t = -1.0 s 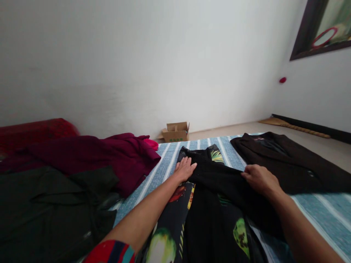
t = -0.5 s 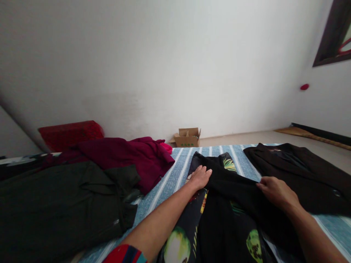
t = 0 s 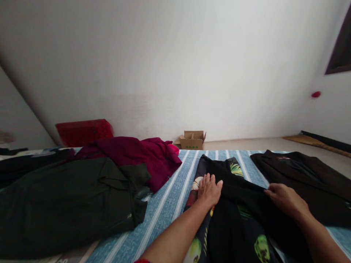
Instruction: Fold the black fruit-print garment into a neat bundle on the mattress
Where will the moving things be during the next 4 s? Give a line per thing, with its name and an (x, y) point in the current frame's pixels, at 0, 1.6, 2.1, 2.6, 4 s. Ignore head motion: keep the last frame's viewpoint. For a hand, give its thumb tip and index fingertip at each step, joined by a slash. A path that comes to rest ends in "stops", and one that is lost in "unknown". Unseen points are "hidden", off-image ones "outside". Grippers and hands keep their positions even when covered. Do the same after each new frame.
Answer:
black fruit-print garment: (229, 218) (227, 222) (231, 226) (231, 229) (230, 220)
left hand: (221, 181)/(214, 176) (207, 181)/(212, 179) (220, 228)/(211, 204) (221, 243)/(215, 217) (218, 175)/(220, 169)
right hand: (266, 190)/(268, 198) (248, 208)/(240, 192) (249, 207)/(241, 192) (251, 207)/(242, 192) (241, 201)/(241, 190)

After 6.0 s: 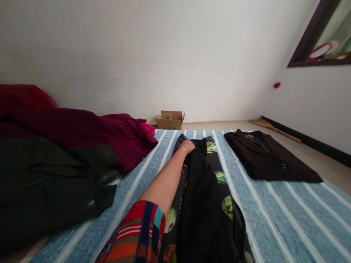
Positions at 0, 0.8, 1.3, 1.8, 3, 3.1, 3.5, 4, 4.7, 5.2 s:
black fruit-print garment: hidden (202, 208) (201, 204) (200, 204) (201, 206) (201, 206) (201, 210) (204, 218) (204, 221) (203, 228)

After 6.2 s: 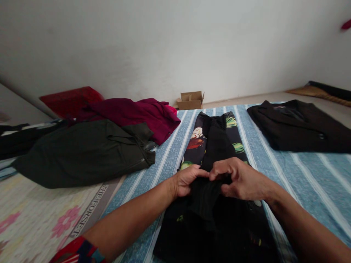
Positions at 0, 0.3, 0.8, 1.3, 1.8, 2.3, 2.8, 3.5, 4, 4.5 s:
black fruit-print garment: (215, 174) (214, 172) (214, 169) (213, 169) (212, 169) (211, 166) (210, 164) (214, 170) (216, 174) (216, 178)
left hand: (212, 180)/(210, 176) (212, 177)/(209, 175) (208, 185)/(207, 177) (210, 198)/(212, 185) (194, 203)/(193, 186) (215, 192)/(213, 171) (217, 194)/(214, 172) (220, 222)/(218, 194) (222, 225)/(218, 195) (205, 238)/(209, 210)
right hand: (226, 192)/(214, 188) (225, 204)/(223, 202) (216, 162)/(212, 156) (212, 165)/(214, 150) (211, 166)/(213, 149) (210, 165)/(213, 149) (201, 150)/(203, 137) (206, 143)/(211, 133) (205, 163)/(211, 149) (201, 190)/(207, 169)

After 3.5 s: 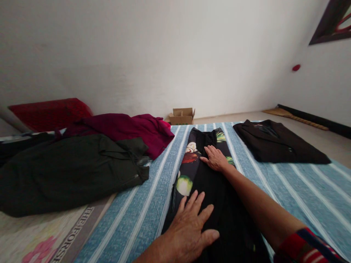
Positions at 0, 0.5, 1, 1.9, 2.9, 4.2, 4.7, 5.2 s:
black fruit-print garment: (210, 183) (212, 187) (212, 189) (212, 196) stops
left hand: (219, 234)/(215, 206) (221, 236)/(215, 207) (206, 254)/(207, 224) outside/(206, 225) (200, 239)/(196, 244) (200, 241)/(200, 234) (197, 231)/(202, 233) (196, 232)/(202, 233)
right hand: (201, 157)/(205, 147) (201, 176)/(206, 163) (199, 203)/(203, 182) (219, 224)/(213, 210) (216, 225)/(210, 218) (213, 230)/(207, 222) (211, 236)/(204, 222) (209, 237)/(206, 228)

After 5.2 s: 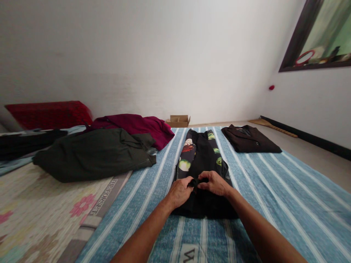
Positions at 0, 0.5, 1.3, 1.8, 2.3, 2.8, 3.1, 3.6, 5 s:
left hand: (192, 186)/(195, 188) (192, 188)/(194, 187) (186, 191)/(197, 187) (183, 188)/(191, 185) (186, 177)/(196, 172) (200, 189)/(200, 178) (200, 192)/(200, 177) (195, 194)/(198, 175) (211, 145)/(205, 141)
right hand: (200, 187)/(198, 184) (200, 183)/(202, 183) (205, 190)/(195, 186) (201, 193)/(195, 183) (199, 195)/(196, 183) (198, 187)/(197, 185) (200, 188)/(196, 183) (201, 187)/(197, 186) (193, 193)/(193, 187)

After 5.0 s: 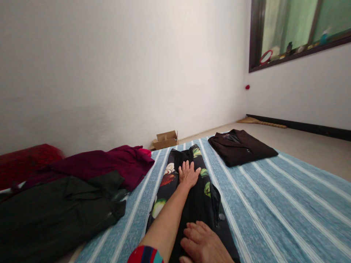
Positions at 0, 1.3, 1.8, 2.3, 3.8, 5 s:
left hand: (199, 168)/(193, 163) (187, 176)/(189, 167) (191, 182)/(195, 175) (178, 172)/(183, 167) (199, 172)/(193, 165) (199, 208)/(195, 192)

